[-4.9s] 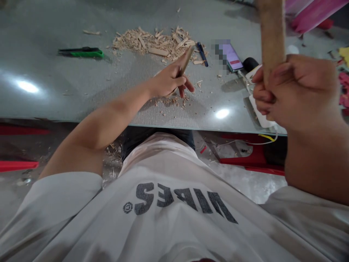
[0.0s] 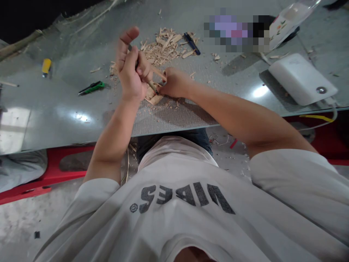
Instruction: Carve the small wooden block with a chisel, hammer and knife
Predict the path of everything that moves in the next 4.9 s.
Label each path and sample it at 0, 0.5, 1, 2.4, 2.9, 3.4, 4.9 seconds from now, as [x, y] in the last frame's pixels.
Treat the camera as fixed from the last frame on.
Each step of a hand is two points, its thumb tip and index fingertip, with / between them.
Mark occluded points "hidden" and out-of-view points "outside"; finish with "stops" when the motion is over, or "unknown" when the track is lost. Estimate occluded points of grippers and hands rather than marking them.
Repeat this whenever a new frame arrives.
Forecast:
wooden-handled hammer: hidden hidden hidden [208, 29] [184, 36] [196, 23] [185, 57]
slim metal chisel: [143, 71] [146, 75] [150, 72] [161, 69] stops
left hand: [118, 32]/[131, 31] [125, 29]/[136, 32] [156, 55]/[160, 59] [165, 67]/[166, 47] [168, 66]/[169, 46] [171, 74]/[171, 48] [172, 75]/[178, 55]
right hand: [151, 93]/[164, 83] [157, 92]/[163, 87] [158, 85]/[168, 85] [205, 63]/[225, 79] [197, 71]/[220, 84] [196, 67]/[217, 79] [209, 90]/[215, 94]

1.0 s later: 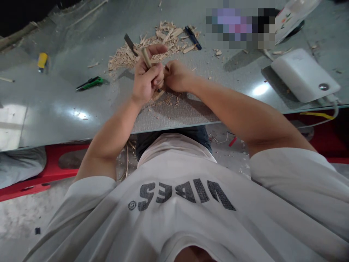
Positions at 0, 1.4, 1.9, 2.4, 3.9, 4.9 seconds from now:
wooden-handled hammer: hidden [211, 18] [186, 27] [199, 11] [186, 50] [177, 21]
slim metal chisel: [149, 67] [161, 65] [161, 66] [161, 65] stops
left hand: [156, 49]/[160, 53] [165, 62]/[167, 41] [168, 61]/[169, 40] [171, 69]/[171, 42] [172, 70]/[178, 49] [172, 69]/[176, 44]
right hand: [157, 81]/[168, 81] [207, 56]/[227, 74] [198, 64]/[222, 78] [197, 60]/[219, 73] [210, 86]/[217, 89] [184, 65]/[202, 77]

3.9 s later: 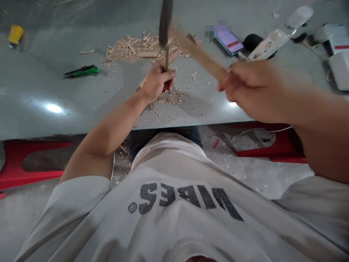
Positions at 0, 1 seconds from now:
wooden-handled hammer: [197, 52] [198, 22]
right hand: [214, 88]/[221, 92] [200, 64]/[210, 79]

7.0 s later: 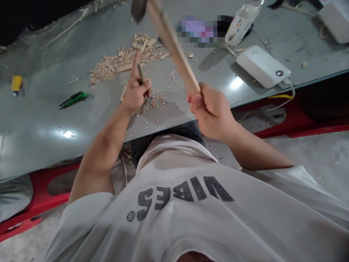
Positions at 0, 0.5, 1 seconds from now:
wooden-handled hammer: [170, 44] [163, 73] [163, 75]
left hand: [154, 77]/[149, 40] [154, 78]/[148, 45] [153, 80]/[143, 50]
right hand: [184, 93]/[188, 104] [178, 100]/[188, 108] [176, 101]/[186, 109]

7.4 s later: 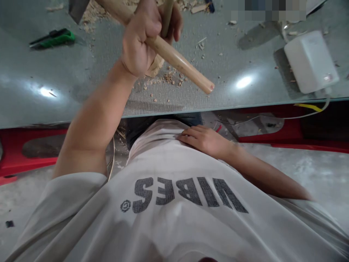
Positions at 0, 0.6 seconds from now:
left hand: [152, 28]/[176, 32] [139, 46]/[159, 38]

